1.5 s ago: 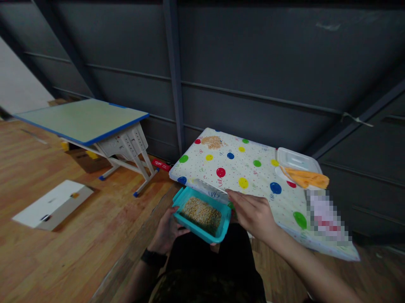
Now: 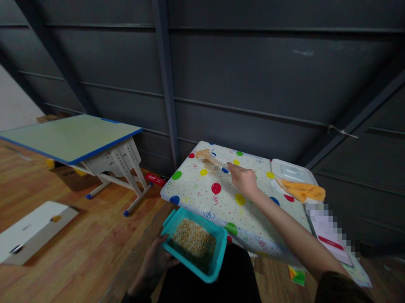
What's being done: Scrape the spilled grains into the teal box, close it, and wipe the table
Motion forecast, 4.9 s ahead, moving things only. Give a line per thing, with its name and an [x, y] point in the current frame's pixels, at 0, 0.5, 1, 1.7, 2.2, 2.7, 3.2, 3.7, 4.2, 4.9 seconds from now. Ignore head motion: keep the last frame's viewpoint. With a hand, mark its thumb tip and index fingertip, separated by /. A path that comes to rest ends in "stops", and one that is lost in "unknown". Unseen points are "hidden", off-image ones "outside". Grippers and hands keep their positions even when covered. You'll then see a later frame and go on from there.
teal plastic box: [194, 243] [195, 240] [197, 239] [198, 240] [198, 242] [194, 243] [192, 237] [188, 236] [188, 234] [187, 237]
white slotted scraper: [219, 162] [215, 172] [216, 183] [218, 192] [228, 193] [213, 217] [235, 167] [222, 179] [212, 202] [222, 161]
left hand: [170, 235]/[172, 234] [170, 234]/[173, 232] [172, 234]/[174, 232] [174, 235]/[176, 233] [173, 237]/[175, 234] [171, 236]/[173, 233] [167, 236]/[167, 233] [163, 232]/[164, 231] stops
right hand: [234, 172]/[227, 164] [233, 184]/[224, 177] [239, 196]/[226, 189] [243, 199]/[234, 192] [239, 188]/[238, 186] [224, 208]/[220, 203] [245, 166]/[246, 164] [231, 175]/[230, 173] [221, 192]/[218, 191] [230, 154]/[231, 154]

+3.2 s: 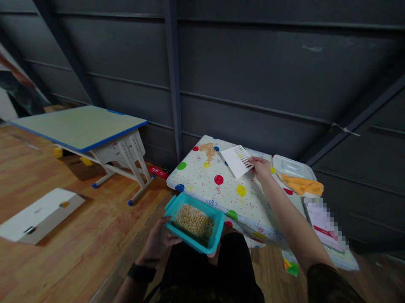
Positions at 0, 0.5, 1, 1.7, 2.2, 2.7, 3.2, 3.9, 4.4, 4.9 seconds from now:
teal plastic box: [195, 222] [192, 221] [192, 219] [191, 221] [192, 220] [194, 221] [197, 223] [214, 236] [198, 222] [197, 223]
white slotted scraper: [237, 161] [224, 171] [215, 191] [225, 154] [216, 161] [215, 172] [208, 189] [241, 174] [220, 169] [208, 194]
left hand: [172, 219]/[172, 217] [169, 216]/[170, 215] [168, 215]/[172, 212] [169, 213]/[169, 213] [170, 212]/[171, 213] [170, 214]/[172, 213] [173, 216]/[176, 215] [191, 227]/[195, 225] [175, 216]/[177, 215] [173, 214]/[175, 214]
right hand: [248, 160]/[249, 158] [233, 168]/[233, 166] [224, 182]/[221, 182] [234, 148]/[235, 148] [224, 154]/[223, 154] [221, 164]/[219, 163] [215, 178]/[212, 177] [254, 171]/[252, 170] [230, 164]/[229, 163] [219, 184]/[216, 183]

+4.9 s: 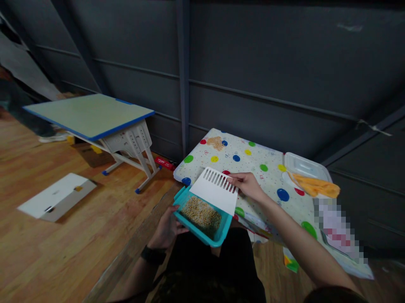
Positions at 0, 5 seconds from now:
teal plastic box: [202, 216] [191, 216]
white slotted scraper: [215, 189] [241, 164]
left hand: [180, 207]/[181, 207] [170, 215]/[170, 208]
right hand: [227, 180]/[224, 178] [251, 165]/[249, 164]

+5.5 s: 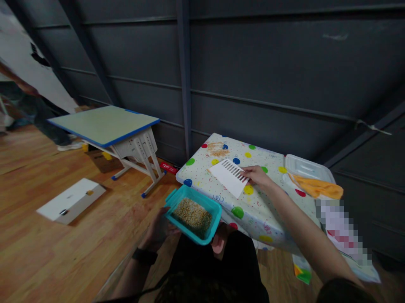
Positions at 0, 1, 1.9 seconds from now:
teal plastic box: [193, 215] [193, 214] [147, 213]
white slotted scraper: [230, 177] [216, 186] [274, 187]
left hand: [171, 210]/[176, 207] [171, 207]/[172, 207] [119, 213]/[127, 209]
right hand: [241, 173]/[238, 172] [225, 178]/[221, 178] [286, 191]/[290, 190]

